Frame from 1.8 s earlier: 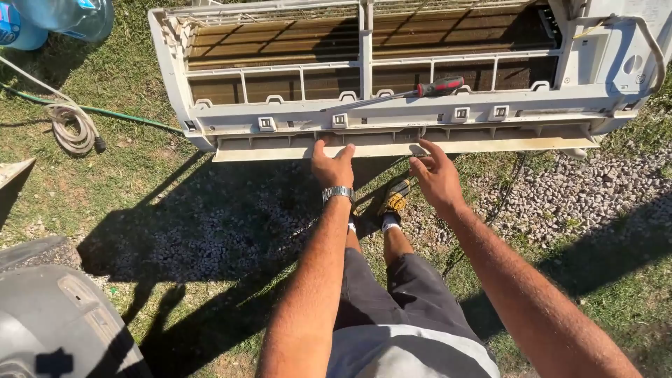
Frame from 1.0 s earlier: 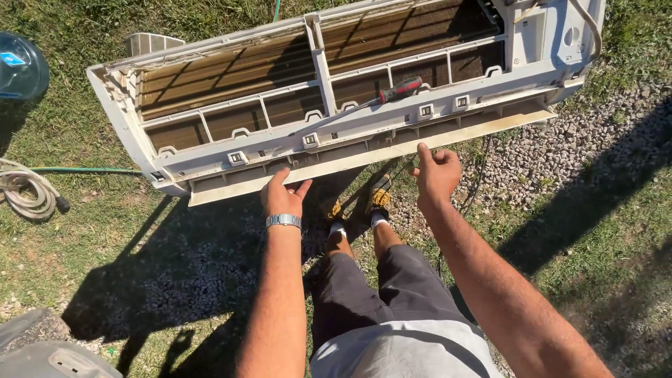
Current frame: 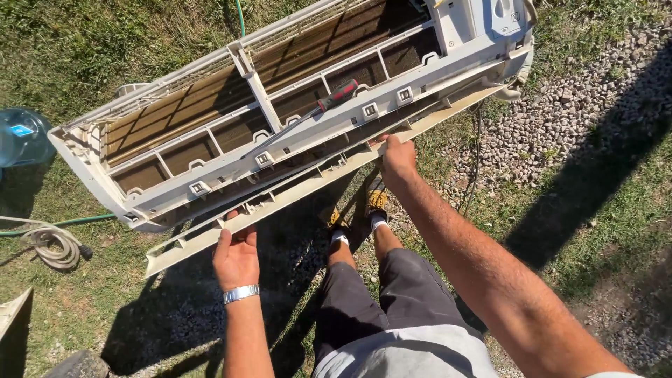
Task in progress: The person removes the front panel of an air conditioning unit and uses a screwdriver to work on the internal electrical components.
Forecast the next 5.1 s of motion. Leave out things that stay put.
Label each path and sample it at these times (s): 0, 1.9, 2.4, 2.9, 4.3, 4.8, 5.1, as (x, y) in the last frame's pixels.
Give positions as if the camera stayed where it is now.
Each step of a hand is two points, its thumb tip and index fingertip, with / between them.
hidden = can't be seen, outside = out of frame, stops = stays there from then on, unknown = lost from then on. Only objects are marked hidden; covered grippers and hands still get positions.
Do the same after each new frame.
long narrow cream louver flap: (326, 176) outside outside outside (22, 333) stops
left hand: (223, 227)/(222, 219) outside outside outside (238, 225)/(245, 220) (290, 164)/(289, 167) (294, 182)/(301, 184)
right hand: (391, 140)/(387, 142) (40, 269)/(54, 267) unknown

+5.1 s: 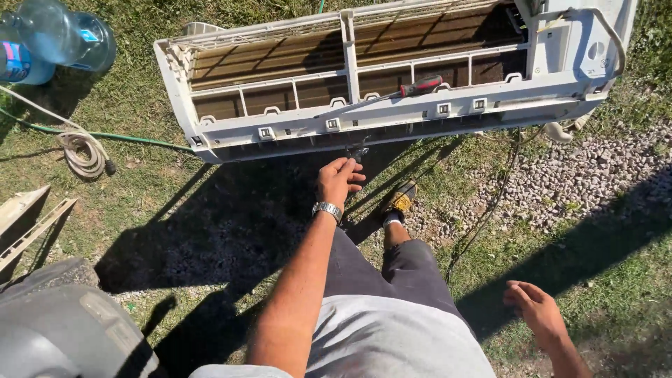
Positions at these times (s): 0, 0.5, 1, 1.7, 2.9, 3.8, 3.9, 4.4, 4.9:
red and black handled screwdriver: (398, 93) (398, 93) (398, 93) (404, 87) (554, 202) (531, 222) (522, 233) (515, 227) (552, 177)
left hand: (352, 163)/(356, 166) (200, 187)/(196, 188) (285, 188)/(289, 192) (303, 224)/(305, 221) (381, 185)/(381, 181) (460, 145)/(467, 136) (475, 131)/(484, 126) (479, 132)/(479, 136) (485, 131)/(482, 135)
right hand: (511, 286)/(505, 284) (423, 259)/(421, 257) (386, 243)/(389, 237) (422, 88)/(416, 82) (545, 209)/(540, 215) (517, 227)/(515, 239) (509, 236)/(512, 253) (517, 231)/(510, 228) (552, 187)/(557, 178)

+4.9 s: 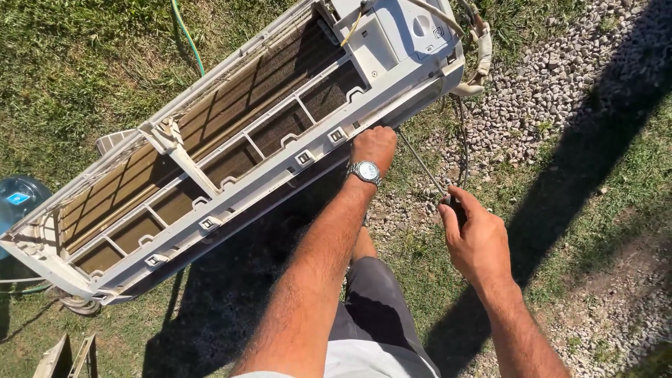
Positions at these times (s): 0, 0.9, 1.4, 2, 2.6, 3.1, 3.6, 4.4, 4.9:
red and black handled screwdriver: (443, 193) (416, 167) (407, 156) (390, 160) (391, 158) (398, 156) (401, 161) (396, 157) (393, 159)
left hand: (384, 142)/(384, 146) (391, 147)/(391, 144) (395, 142)/(394, 142) (402, 139)/(411, 143) (393, 138)/(405, 141) (393, 139)/(404, 142) (395, 143)/(407, 143) (391, 143)/(404, 142) (391, 141)/(403, 139)
right hand: (445, 210)/(451, 191) (422, 178)/(424, 168) (421, 162)/(424, 169) (408, 186)/(401, 165) (418, 171)/(420, 167) (420, 165)/(426, 164) (416, 168)/(423, 175) (419, 178)/(417, 170) (416, 181)/(418, 179)

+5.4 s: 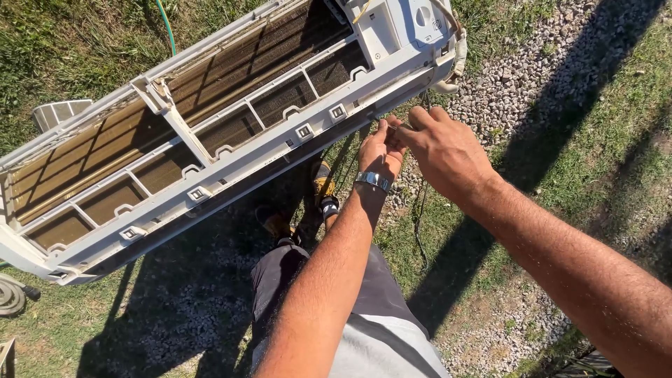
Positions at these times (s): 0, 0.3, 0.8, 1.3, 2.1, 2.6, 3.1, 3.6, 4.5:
red and black handled screwdriver: (399, 125) (400, 125) (399, 129) (403, 131) (400, 128) (408, 131) (413, 130) (422, 132) (417, 133)
left hand: (381, 120)/(392, 119) (384, 119)/(396, 117) (383, 121)/(394, 118) (383, 121)/(394, 118) (385, 123)/(395, 118) (383, 130)/(396, 126) (371, 132)/(371, 126) (378, 130)/(375, 131) (379, 128)/(374, 128)
right hand: (406, 148)/(409, 130) (425, 136)/(413, 131) (413, 153)/(410, 140) (414, 148)/(415, 133) (415, 146)/(413, 138) (419, 139)/(424, 142) (425, 142)/(422, 135) (433, 143)/(426, 134) (435, 139)/(431, 147)

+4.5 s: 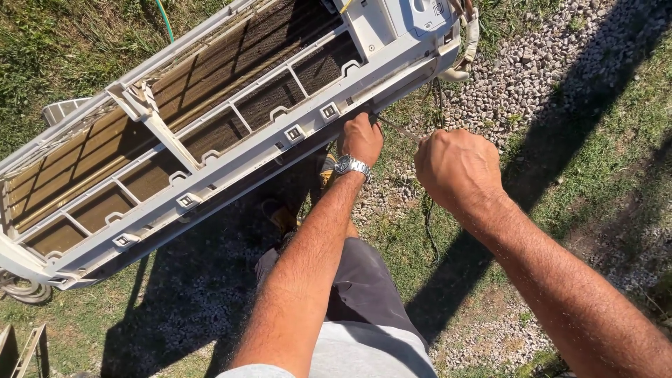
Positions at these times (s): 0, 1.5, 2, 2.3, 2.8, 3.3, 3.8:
red and black handled screwdriver: (414, 138) (146, 325) (96, 345) (102, 344) (97, 344) (88, 343) (82, 321)
left hand: (379, 126)/(373, 127) (157, 269)/(168, 255) (133, 273)/(139, 274) (138, 262)/(144, 265) (131, 278)/(141, 272) (147, 266)/(153, 266) (123, 273)/(134, 273)
right hand: (433, 145)/(430, 153) (160, 344)/(157, 320) (104, 363)/(106, 340) (111, 364)/(109, 337) (106, 365)/(104, 337) (86, 362)/(103, 336) (88, 325)/(105, 324)

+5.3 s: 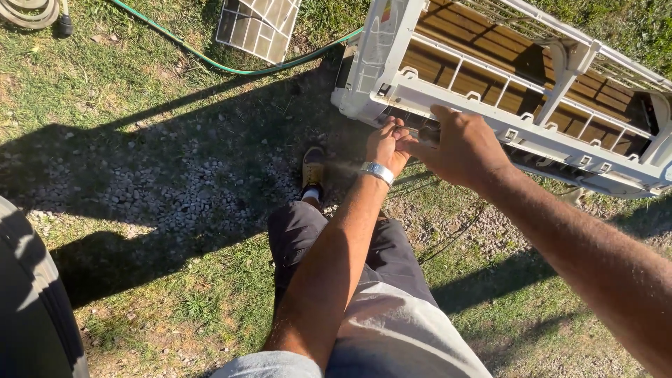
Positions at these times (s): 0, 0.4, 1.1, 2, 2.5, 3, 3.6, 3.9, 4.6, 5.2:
red and black handled screwdriver: (416, 132) (423, 132) (431, 137) (429, 133) (424, 139) (430, 133) (424, 140) (424, 131) (426, 143) (429, 134)
left hand: (393, 118)/(400, 120) (393, 121)/(401, 122) (392, 123)/(401, 121) (394, 121)/(404, 121) (395, 116)/(406, 126) (405, 119)/(410, 133) (399, 117)/(408, 124) (398, 114)/(413, 122) (399, 120)/(412, 124) (381, 138)/(378, 123)
right hand: (425, 142)/(428, 140) (437, 154)/(437, 149) (443, 154)/(444, 157) (449, 157)/(449, 154) (443, 172)/(431, 121) (440, 130)/(460, 151) (428, 162)/(435, 125) (435, 149)/(437, 144) (431, 159)/(431, 138) (459, 155)/(432, 149)

